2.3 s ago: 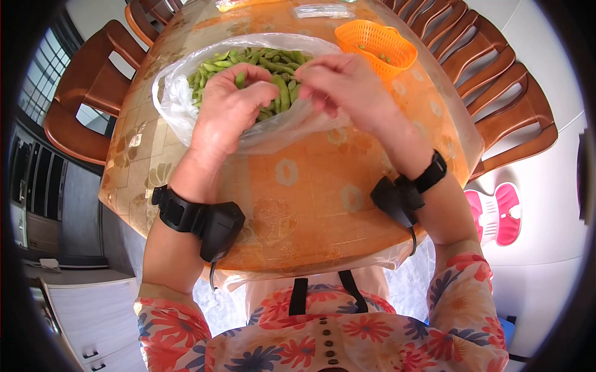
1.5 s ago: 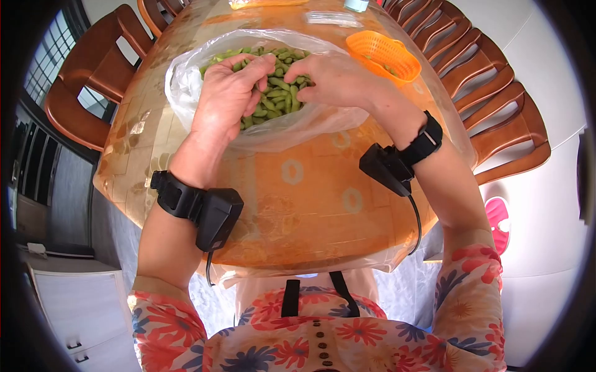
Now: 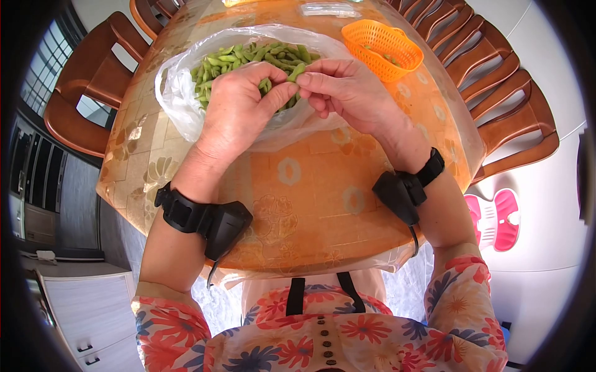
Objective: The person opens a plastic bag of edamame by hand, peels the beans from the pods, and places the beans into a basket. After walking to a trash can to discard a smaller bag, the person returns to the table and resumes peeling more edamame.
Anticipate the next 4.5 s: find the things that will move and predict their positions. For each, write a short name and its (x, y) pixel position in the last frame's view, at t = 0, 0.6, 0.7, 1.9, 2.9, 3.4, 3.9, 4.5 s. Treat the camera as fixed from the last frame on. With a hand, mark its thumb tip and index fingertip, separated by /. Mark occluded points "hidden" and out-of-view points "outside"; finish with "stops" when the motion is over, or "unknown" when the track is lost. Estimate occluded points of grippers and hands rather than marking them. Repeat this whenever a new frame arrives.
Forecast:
handful of green edamame pods: (264, 86) (279, 93) (282, 94) (262, 113) (256, 96) (255, 106) (255, 95) (255, 86)
green edamame pod: (296, 73) (297, 79) (298, 81) (292, 108) (300, 84) (294, 70) (289, 61) (286, 63)
left hand: (291, 87)/(282, 81) (294, 96)/(279, 94) (294, 99)/(280, 95) (296, 90)/(291, 103) (293, 87)/(287, 91) (280, 75)/(282, 77) (278, 67)/(277, 68) (284, 73)/(283, 73)
right hand: (304, 79)/(300, 84) (303, 87)/(303, 93) (304, 90)/(304, 95) (297, 102)/(313, 115) (315, 79)/(303, 83) (288, 79)/(286, 102) (292, 74)/(288, 93) (307, 90)/(304, 93)

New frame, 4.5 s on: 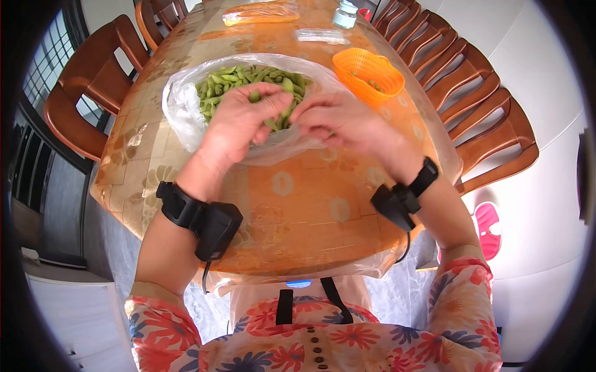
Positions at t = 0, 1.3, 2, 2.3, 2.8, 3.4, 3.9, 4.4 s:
handful of green edamame pods: (260, 106) (276, 132) (273, 111) (282, 119) (276, 113) (268, 112) (266, 114) (272, 110)
green edamame pod: hidden hidden (292, 106) (302, 111) (302, 105) (304, 109) (302, 113) (298, 126)
left hand: (286, 97)/(284, 96) (284, 144)/(283, 143) (292, 114)/(292, 106) (298, 123)/(301, 103) (293, 117)/(292, 106) (295, 108)/(292, 110) (293, 104)/(293, 106) (290, 127)/(300, 119)
right hand: (304, 112)/(301, 115) (298, 123)/(308, 123) (299, 112)/(298, 116) (308, 107)/(306, 118) (310, 111)/(309, 120) (310, 114)/(312, 124) (309, 116)/(309, 128) (304, 129)/(301, 134)

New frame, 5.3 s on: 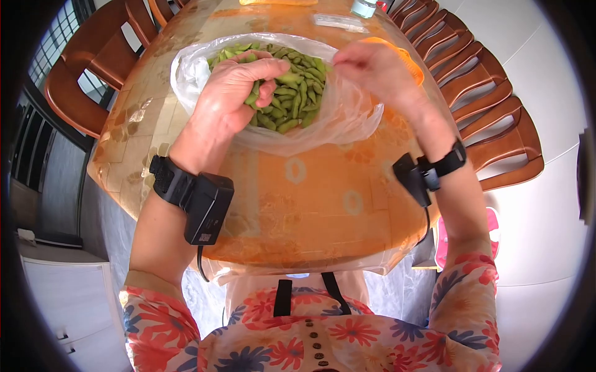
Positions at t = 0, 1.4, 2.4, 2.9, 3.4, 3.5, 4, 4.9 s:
handful of green edamame pods: (253, 91) (287, 88) (278, 88) (288, 93) (282, 101) (279, 99) (257, 91) (265, 97)
green edamame pod: hidden (313, 80) (321, 81) (321, 107) (332, 104) (328, 97) (285, 76) hidden
left hand: (280, 66)/(275, 62) (300, 90)/(299, 81) (313, 86)/(306, 90) (323, 106)/(314, 107) (318, 92)/(317, 95) (315, 86)/(313, 91) (281, 54)/(279, 63) (287, 78)/(289, 70)
right hand: (344, 66)/(342, 59) (323, 80)/(318, 89) (332, 89)/(334, 98) (326, 97)/(331, 119) (333, 97)/(324, 112) (335, 96)/(323, 106) (389, 45)/(387, 49) (324, 94)/(322, 86)

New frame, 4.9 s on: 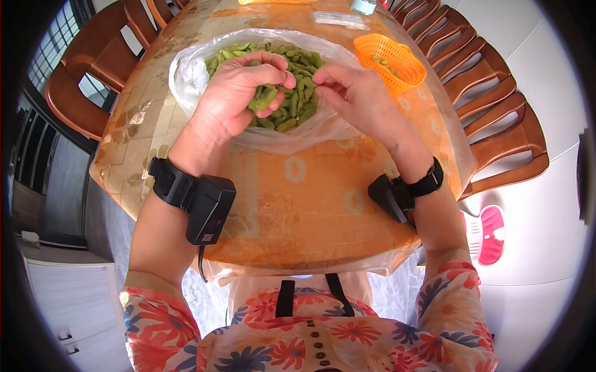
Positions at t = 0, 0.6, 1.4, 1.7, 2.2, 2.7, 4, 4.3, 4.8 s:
handful of green edamame pods: (262, 97) (282, 87) (295, 95) (294, 95) (283, 106) (286, 109) (282, 119) (281, 121) (290, 92)
left hand: (283, 76)/(285, 68) (304, 91)/(300, 84) (302, 95)/(301, 88) (306, 97)/(303, 89) (306, 82)/(302, 85) (313, 79)/(310, 80) (314, 82)/(312, 81) (317, 89)/(311, 89) (310, 94)/(305, 83)
right hand: (323, 92)/(320, 84) (320, 85)/(317, 85) (318, 88)/(312, 93) (319, 93)/(314, 98) (325, 89)/(319, 96) (328, 78)/(316, 77) (323, 88)/(319, 92) (330, 82)/(323, 87) (327, 81)/(322, 89)

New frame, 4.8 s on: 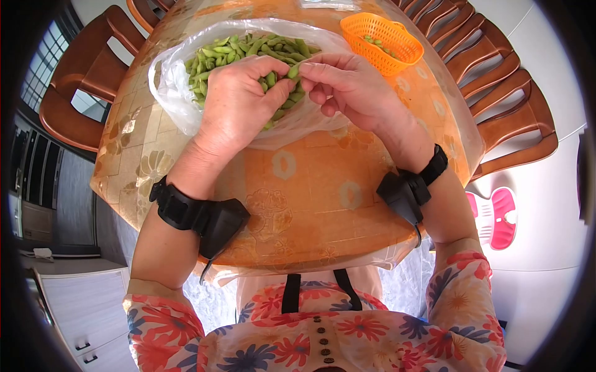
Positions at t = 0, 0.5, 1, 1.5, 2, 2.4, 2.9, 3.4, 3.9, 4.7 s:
handful of green edamame pods: (268, 83) (279, 88) (256, 114) (253, 119) (248, 112) (226, 85) (234, 99) (252, 106) (268, 77) (276, 82)
green edamame pod: (294, 72) (297, 80) (294, 74) (295, 89) (287, 74) (239, 44) hidden hidden hidden hidden
long green edamame pod: hidden hidden hidden hidden hidden hidden (291, 46) (269, 39) (296, 60) (297, 70)
left hand: (289, 82)/(284, 71) (293, 91)/(284, 86) (289, 73)/(285, 82) (290, 83)/(287, 90) (278, 79)/(278, 75) (239, 51)/(241, 38) (250, 44)/(250, 53) (271, 48)/(276, 55) (287, 81)/(283, 68) (290, 90)/(286, 73)
right hand: (306, 66)/(304, 76) (306, 75)/(302, 83) (305, 74)/(302, 80) (300, 85)/(305, 95) (346, 55)/(340, 49) (351, 31)/(347, 24) (312, 44)/(314, 47) (294, 56)/(288, 69) (303, 62)/(298, 70) (304, 79)/(306, 87)

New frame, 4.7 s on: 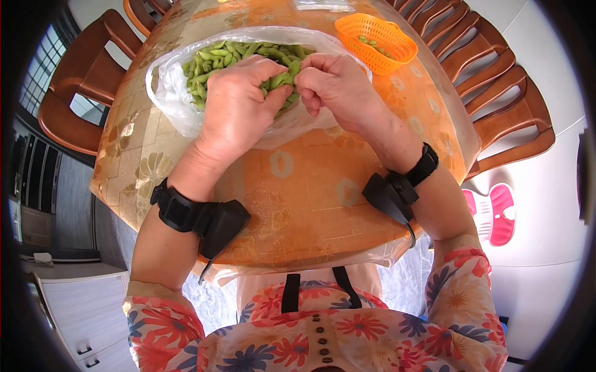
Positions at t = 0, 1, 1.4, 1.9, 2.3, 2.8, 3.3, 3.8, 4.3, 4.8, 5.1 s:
handful of green edamame pods: (272, 84) (243, 121) (246, 121) (245, 121) (246, 122) (243, 120) (254, 118) (243, 109) (249, 113) (236, 97) (227, 91)
long green edamame pod: (292, 72) (289, 85) (292, 79) (291, 79) (290, 83) (287, 83) (292, 76) (283, 75) (282, 74) (280, 63) (256, 44)
left hand: (286, 91)/(282, 75) (284, 85)/(288, 85) (285, 87)/(281, 84) (285, 79)/(276, 86) (288, 74)/(280, 89) (283, 67)/(283, 89) (286, 75)/(281, 80) (269, 58)/(274, 65) (278, 62)/(279, 73) (254, 52)/(261, 56) (238, 54)/(243, 44)
right hand: (299, 80)/(301, 88) (292, 90)/(300, 105) (306, 78)/(290, 80) (295, 82)/(297, 87) (299, 82)/(299, 87) (299, 88)/(305, 82) (298, 84)/(311, 79) (293, 86)/(291, 82) (286, 86)/(290, 71) (328, 38)/(324, 39) (390, 19)/(387, 20)

